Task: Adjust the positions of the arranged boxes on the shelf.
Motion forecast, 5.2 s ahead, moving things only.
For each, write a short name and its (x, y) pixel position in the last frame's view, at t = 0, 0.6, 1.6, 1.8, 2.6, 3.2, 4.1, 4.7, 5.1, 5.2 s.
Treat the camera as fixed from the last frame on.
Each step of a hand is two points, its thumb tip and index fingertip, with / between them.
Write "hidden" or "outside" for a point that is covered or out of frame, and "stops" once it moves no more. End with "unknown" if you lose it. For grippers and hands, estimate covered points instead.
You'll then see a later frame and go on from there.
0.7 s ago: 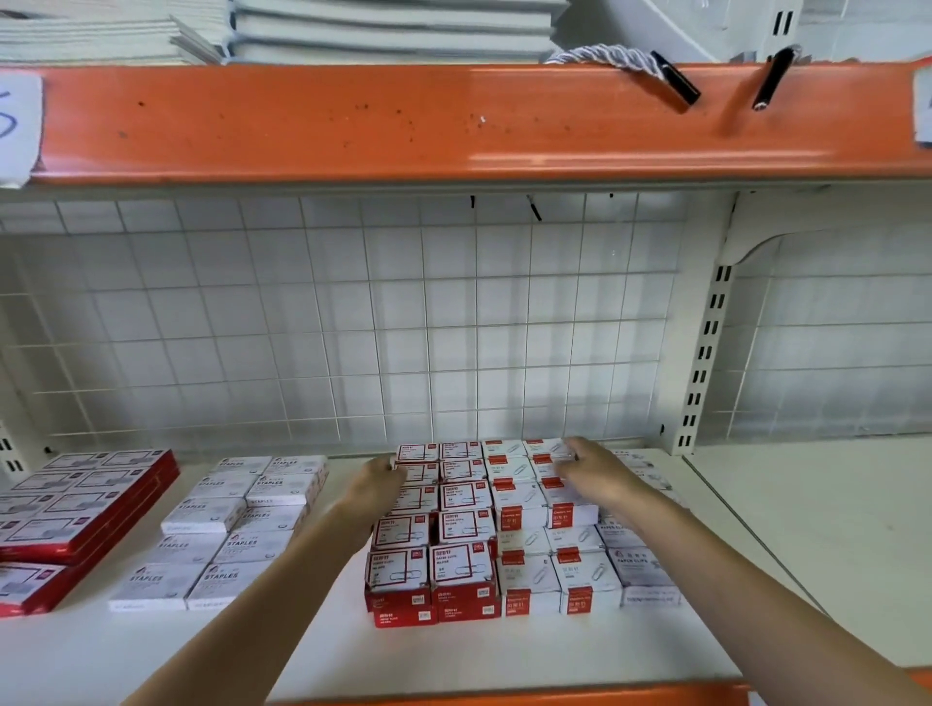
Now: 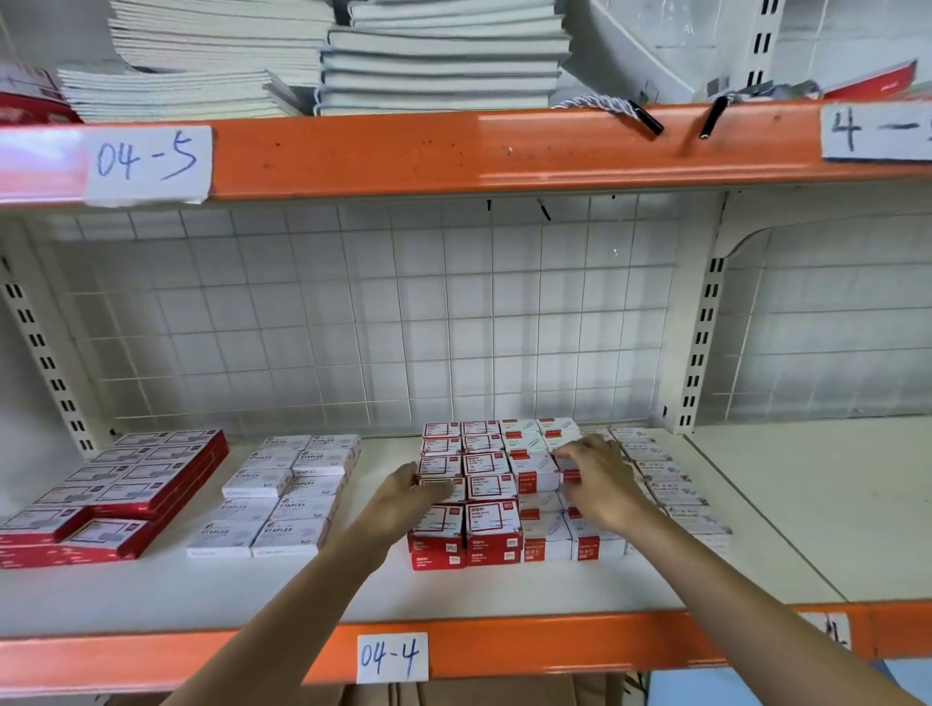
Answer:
rows of white paper clip boxes: (663, 488) (663, 488) (663, 488) (663, 488) (641, 483) (647, 485) (631, 486) stops
left hand: (452, 483)/(454, 473) (469, 481)/(456, 471) (447, 551)/(436, 514) (440, 536)/(429, 512) (589, 543)/(544, 470) (615, 474)/(578, 437) (582, 429)/(558, 430) (585, 432)/(558, 421) (604, 445)/(565, 433) (610, 462)/(572, 436)
right hand: (562, 476)/(551, 441) (550, 475)/(563, 438) (496, 531)/(495, 487) (493, 526)/(495, 494) (610, 538)/(622, 480) (689, 485)/(671, 484) (650, 444)/(640, 440) (667, 450)/(667, 461) (678, 462)/(678, 474) (684, 469)/(685, 479)

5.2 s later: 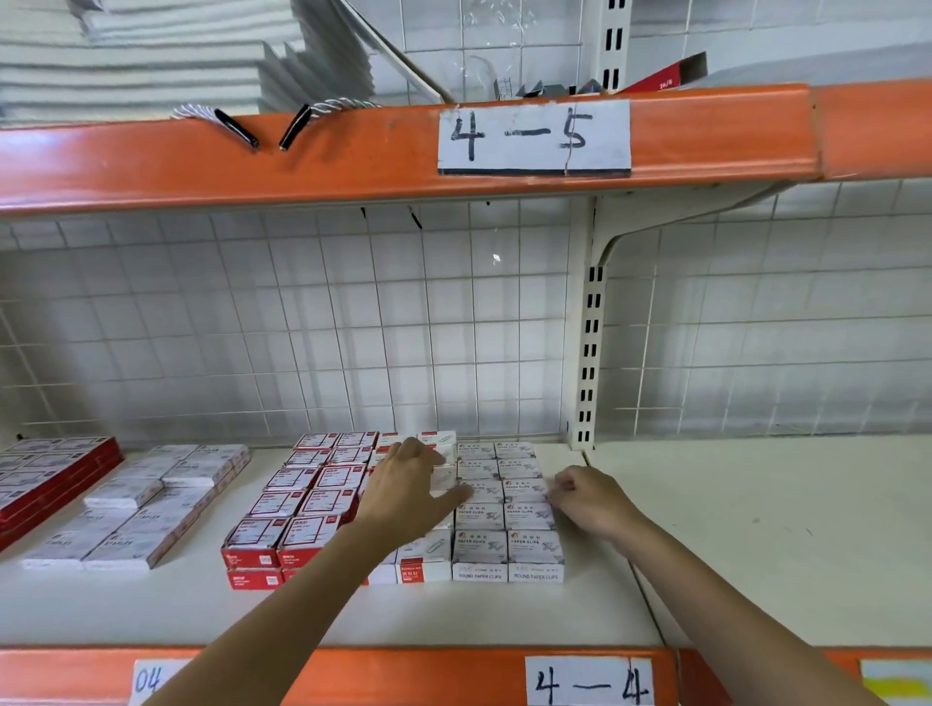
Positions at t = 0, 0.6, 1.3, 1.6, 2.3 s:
left hand: (467, 480)/(443, 451) (494, 550)/(479, 516) (299, 521)/(302, 504) (134, 548)/(142, 532) outside
right hand: (552, 489)/(559, 499) (529, 562)/(538, 525) (330, 550)/(336, 495) (276, 547)/(288, 498) (17, 547)/(48, 519)

